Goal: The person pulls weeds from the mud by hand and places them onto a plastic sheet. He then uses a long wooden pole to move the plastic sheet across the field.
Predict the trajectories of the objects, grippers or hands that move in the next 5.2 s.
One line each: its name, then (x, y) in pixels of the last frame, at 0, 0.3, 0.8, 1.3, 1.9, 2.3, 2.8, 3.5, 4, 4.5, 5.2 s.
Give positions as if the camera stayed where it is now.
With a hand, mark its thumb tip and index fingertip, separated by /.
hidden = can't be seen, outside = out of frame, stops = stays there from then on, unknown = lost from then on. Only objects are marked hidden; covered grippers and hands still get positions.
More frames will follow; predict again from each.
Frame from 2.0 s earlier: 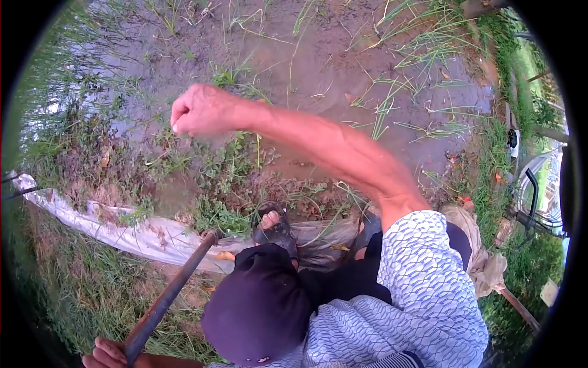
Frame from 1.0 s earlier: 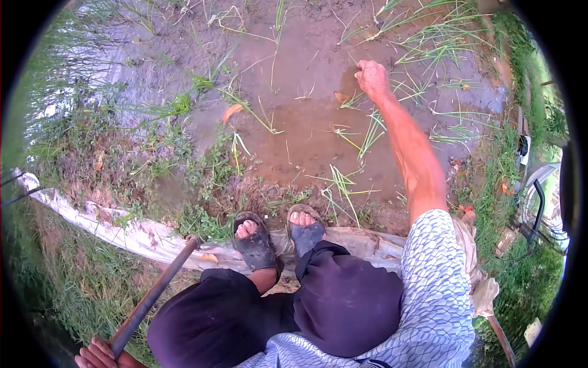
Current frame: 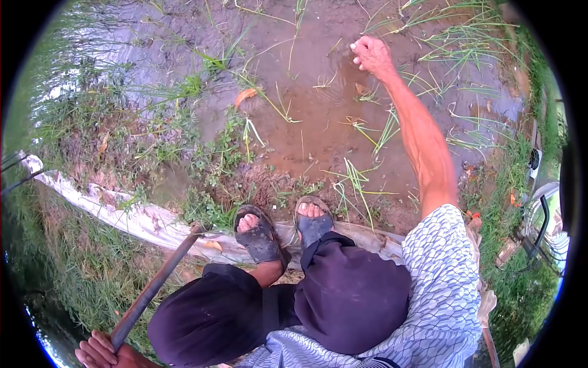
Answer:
long wooden pole: (156, 285) (157, 284) (151, 293) (148, 292) (148, 288) (148, 289) (146, 288) (144, 286) stops
small brown dead leaf: (361, 89) (361, 89) (352, 94) (295, 85) (298, 77) (300, 97) (268, 83) hidden hidden hidden hidden
right hand: (355, 51)/(354, 51) (366, 86)/(366, 80) (358, 97)/(358, 95) (301, 89)/(300, 86) (299, 76)/(297, 71) (300, 97)/(296, 92) (271, 81)/(269, 79) (254, 75)/(251, 73) (246, 58)/(249, 54) (236, 59)/(237, 58) (225, 76)/(223, 75)

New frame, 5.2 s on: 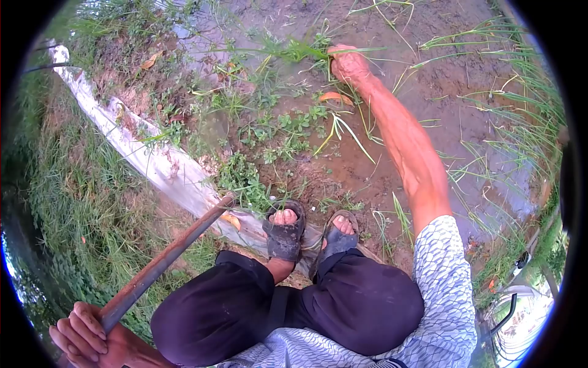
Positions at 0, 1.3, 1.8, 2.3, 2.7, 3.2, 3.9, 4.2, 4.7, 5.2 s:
green grass weed clump: (297, 51) (298, 47) (305, 46) (313, 40) (275, 51) (268, 51) (312, 9) (58, 191) hidden hidden
small brown dead leaf: hidden hidden (313, 62) (314, 59) hidden hidden (300, 29) (151, 261) (260, 153) (260, 153)
right hand: (328, 60)/(325, 58) (314, 53)/(317, 53) (308, 57)/(312, 55) (307, 56)/(310, 51) (292, 54)/(292, 48) (285, 50)/(273, 43) (293, 24)/(292, 25) (123, 87)/(126, 84) (363, 69)/(353, 64) (355, 68)/(351, 64)

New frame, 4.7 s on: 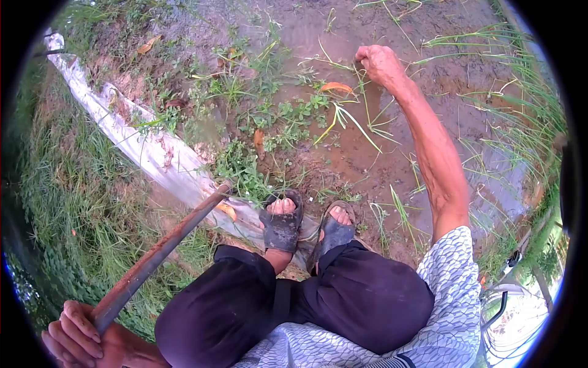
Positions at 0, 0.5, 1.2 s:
right hand: (367, 61)/(357, 56) (359, 60)/(355, 55) (351, 86)/(360, 78)

